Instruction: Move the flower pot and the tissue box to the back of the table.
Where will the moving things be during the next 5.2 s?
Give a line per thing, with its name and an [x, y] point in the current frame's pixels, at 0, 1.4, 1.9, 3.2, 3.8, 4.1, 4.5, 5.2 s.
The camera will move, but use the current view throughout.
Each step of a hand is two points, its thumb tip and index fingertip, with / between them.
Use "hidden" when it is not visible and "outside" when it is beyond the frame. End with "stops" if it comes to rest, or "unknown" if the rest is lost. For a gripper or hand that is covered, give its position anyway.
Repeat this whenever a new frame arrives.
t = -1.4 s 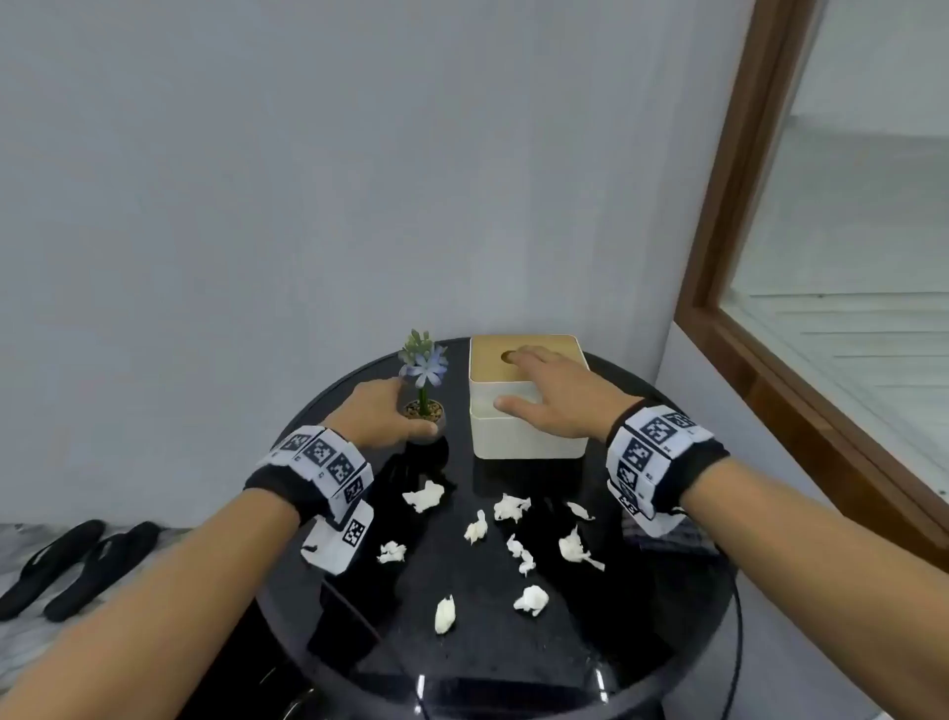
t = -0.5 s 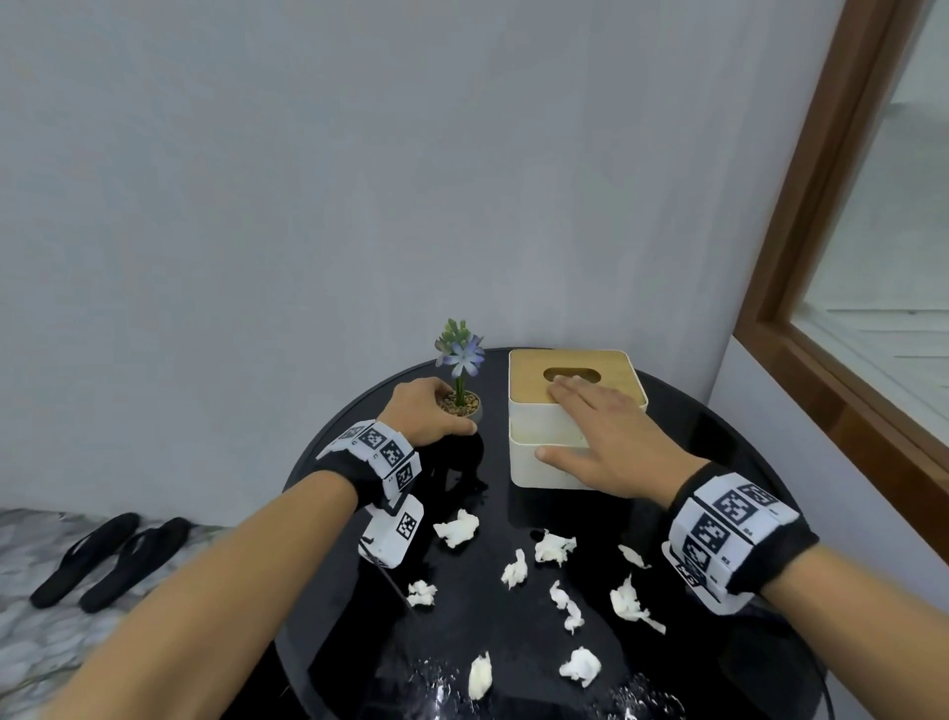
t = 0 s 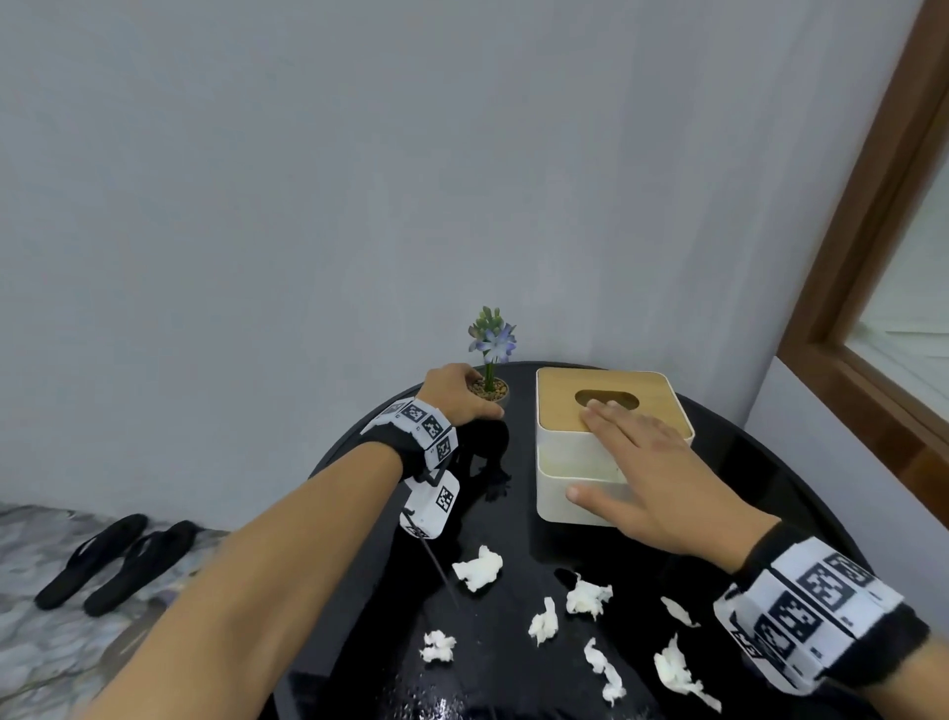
white tissue box with wooden lid: [611, 444] [611, 444] [611, 444] [607, 446] [606, 396] [602, 384] stops
left hand: [504, 412]/[482, 387] [512, 402]/[484, 386] [499, 428]/[468, 395] [583, 486]/[557, 436] [579, 421]/[563, 392] [576, 411]/[560, 378] [573, 407]/[559, 369] [571, 420]/[536, 377]
right hand: [577, 489]/[581, 409] [568, 491]/[579, 405] [578, 488]/[584, 412] [654, 494]/[673, 448] [644, 426]/[662, 398] [638, 415]/[658, 385] [638, 411]/[655, 382] [649, 424]/[663, 393]

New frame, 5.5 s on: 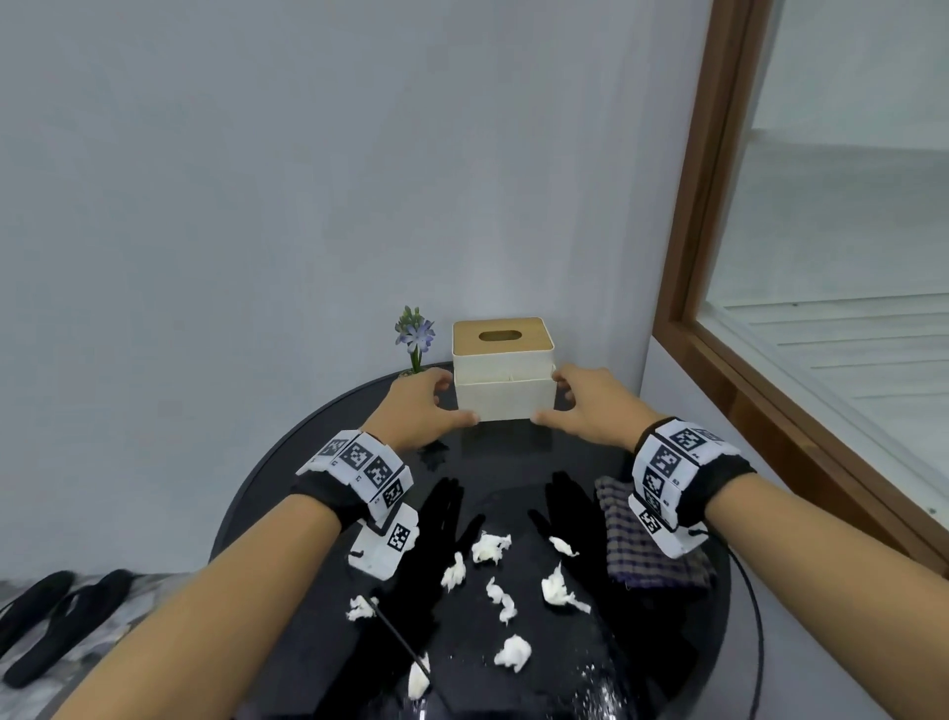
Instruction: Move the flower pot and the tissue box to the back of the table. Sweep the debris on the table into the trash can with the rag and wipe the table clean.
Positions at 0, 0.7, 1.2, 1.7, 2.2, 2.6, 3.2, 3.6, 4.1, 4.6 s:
checkered rag: [649, 540] [649, 540] [637, 527] [611, 541] [496, 581] [531, 547] [510, 548] [457, 584] [477, 580] [507, 644]
crumpled tissue scrap: [399, 541] [399, 541] [399, 541] [399, 541] [399, 541] [399, 541] [399, 541] [389, 550] [379, 572] [379, 572]
crumpled tissue scrap: [454, 573] [454, 573] [454, 573] [454, 573] [451, 579] [447, 584] [447, 584] [420, 594] hidden hidden
crumpled tissue scrap: [491, 548] [491, 548] [491, 548] [491, 548] [454, 553] [450, 561] [450, 561] [402, 577] [384, 596] [384, 596]
crumpled tissue scrap with tail: [558, 589] [558, 589] [558, 589] [558, 589] [558, 589] [558, 589] [558, 589] [456, 627] [451, 676] [451, 676]
twisted tissue scrap: [501, 598] [501, 598] [501, 598] [501, 598] [486, 605] [474, 614] [474, 614] [450, 637] [427, 660] [427, 660]
crumpled tissue scrap: [513, 653] [513, 653] [513, 653] [513, 653] [481, 663] [462, 676] [462, 676] [455, 675] hidden hidden
left hand: [478, 415]/[454, 376] [435, 684]/[406, 590] outside/[379, 663] outside/[382, 666] outside/[379, 666] outside/[379, 666] outside/[374, 665] outside/[371, 665] outside/[358, 671] outside/[353, 675]
right hand: [535, 417]/[549, 382] [571, 571]/[587, 515] [617, 541]/[637, 512] [615, 551]/[611, 515] [498, 604]/[496, 563] [556, 537]/[538, 542] [513, 560]/[510, 543] [460, 593]/[454, 588] [501, 564]/[495, 555] [497, 668]/[505, 627]

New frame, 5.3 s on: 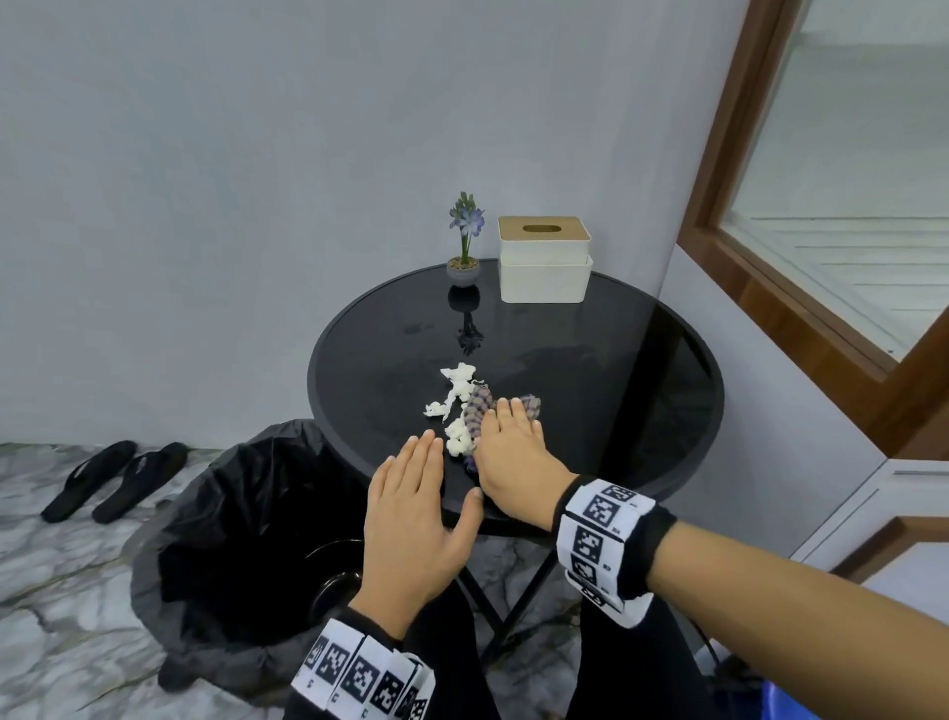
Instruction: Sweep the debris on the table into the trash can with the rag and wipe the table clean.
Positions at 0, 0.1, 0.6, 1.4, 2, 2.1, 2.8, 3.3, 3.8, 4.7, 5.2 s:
checkered rag: [497, 416] [490, 412] [516, 338] [452, 382] [504, 390] [502, 395] [491, 395] [433, 396] [393, 387] [292, 372] [329, 395]
crumpled tissue scrap: [458, 374] [458, 374] [458, 374] [420, 397] [419, 394] [419, 394] [419, 394] [385, 401] [350, 390] hidden hidden
oval tissue wad: [455, 445] [451, 442] [455, 441] [455, 441] [455, 441] [455, 441] [455, 441] [410, 444] [368, 431] hidden hidden
left hand: [475, 492]/[440, 447] [475, 492]/[440, 446] [475, 490]/[436, 436] [463, 491]/[419, 441] [459, 490]/[415, 437] [461, 490]/[415, 438] [459, 489]/[415, 437] [449, 486]/[389, 430] [386, 465]/[319, 419] [307, 478]/[247, 440] [313, 484]/[256, 445]
right hand: [485, 464]/[493, 407] [479, 452]/[484, 414] [531, 342]/[534, 345] [463, 374]/[448, 380] [515, 392]/[520, 404] [506, 403]/[520, 414] [480, 436]/[488, 379] [420, 434]/[437, 385] [376, 414]/[399, 378] [307, 367]/[313, 386] [335, 417]/[335, 378]

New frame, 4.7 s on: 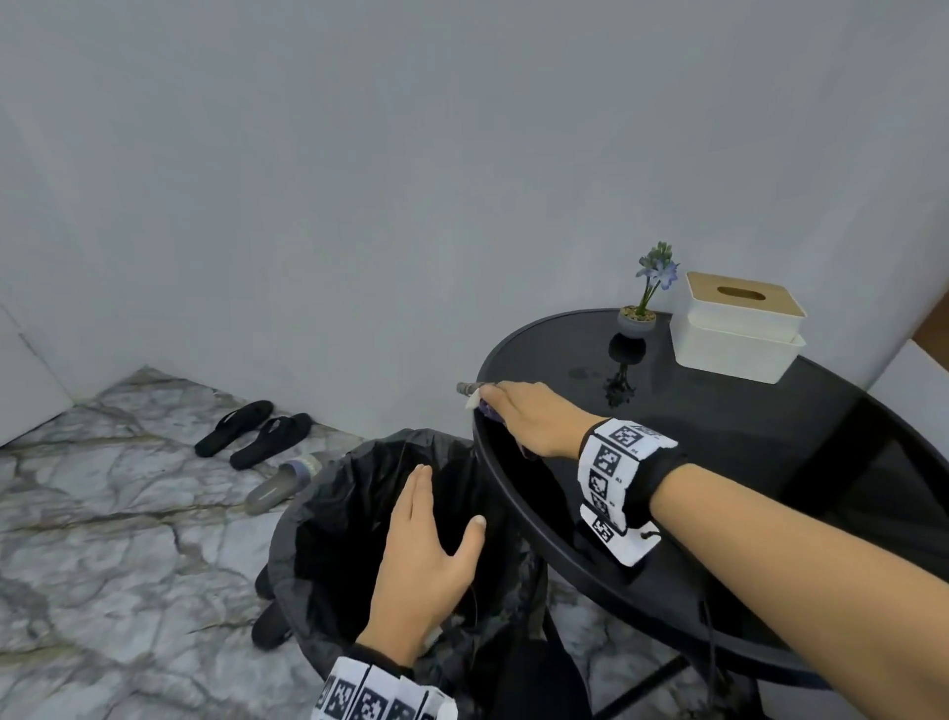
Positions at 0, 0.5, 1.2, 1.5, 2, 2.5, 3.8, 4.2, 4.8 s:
checkered rag: [480, 399] [506, 430] [528, 397] [567, 463] [538, 456] [662, 445] [605, 502] [724, 531] [771, 560]
left hand: [480, 516]/[426, 458] [486, 525]/[433, 464] [516, 514]/[463, 449] [539, 506]/[498, 444] [528, 498]/[499, 444] [557, 492]/[528, 438] [545, 496]/[520, 447] [557, 497]/[529, 451] [607, 493]/[579, 460]
right hand: [496, 398]/[496, 419] [513, 457]/[511, 413] [551, 401]/[547, 404] [593, 491]/[576, 458] [550, 484]/[537, 442] [642, 465]/[652, 439] [593, 553]/[584, 497] [712, 563]/[715, 526] [759, 600]/[744, 527]

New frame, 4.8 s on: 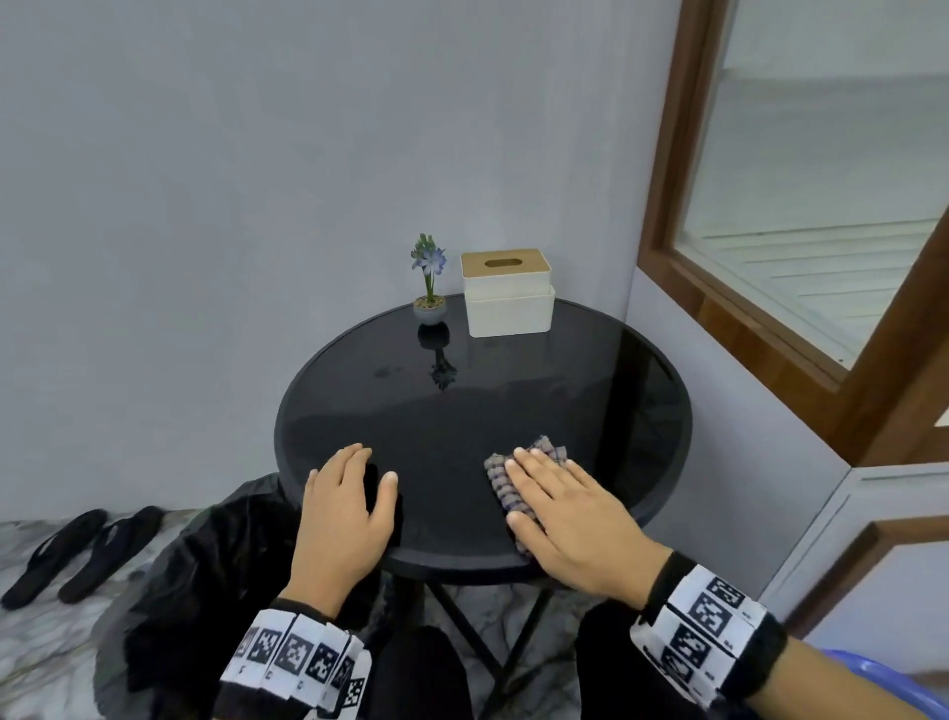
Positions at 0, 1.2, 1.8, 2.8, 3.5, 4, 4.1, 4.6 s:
checkered rag: [522, 480] [538, 407] [609, 419] [577, 453] [625, 393] [626, 391] stops
left hand: [391, 476]/[371, 454] [400, 479]/[366, 455] [404, 481]/[369, 453] [402, 481]/[369, 455] [406, 485]/[370, 457] [404, 487]/[367, 458] [404, 481]/[368, 458] [418, 467]/[382, 431]
right hand: [512, 516]/[505, 460] [522, 423]/[527, 390] [585, 427]/[598, 395] [572, 482]/[561, 432] [610, 404]/[613, 371] [607, 403]/[620, 375] [607, 403]/[619, 374] [593, 399]/[607, 364]

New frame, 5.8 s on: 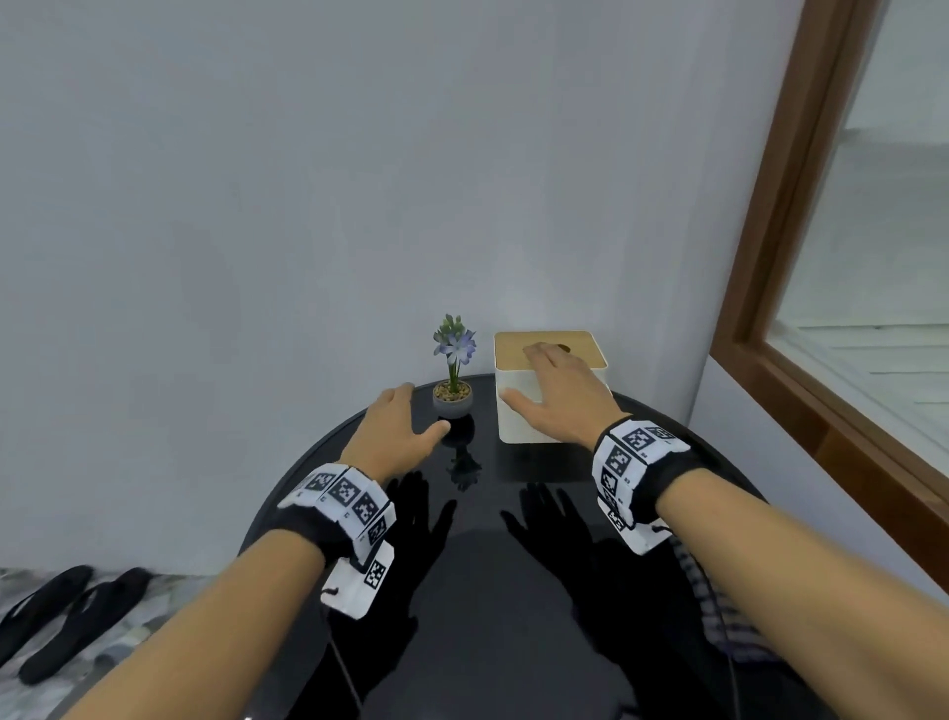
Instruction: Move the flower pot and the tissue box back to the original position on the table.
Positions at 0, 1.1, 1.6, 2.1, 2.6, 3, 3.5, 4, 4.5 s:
small pot with blue flower: [452, 386] [451, 382] [447, 409] [433, 470] [426, 489] stops
left hand: [446, 422]/[408, 386] [468, 408]/[439, 390] [464, 439]/[439, 416] [450, 512]/[425, 472] [445, 538]/[419, 495] [451, 542]/[416, 496] [444, 551]/[384, 489] [433, 539]/[390, 481] [443, 540]/[416, 491]
right hand: [507, 389]/[530, 351] [495, 398]/[512, 354] [497, 399]/[513, 357] [503, 421]/[519, 374] [519, 508]/[527, 453] [523, 529]/[535, 464] [532, 525]/[544, 462] [540, 516]/[549, 462] [538, 513]/[546, 463]

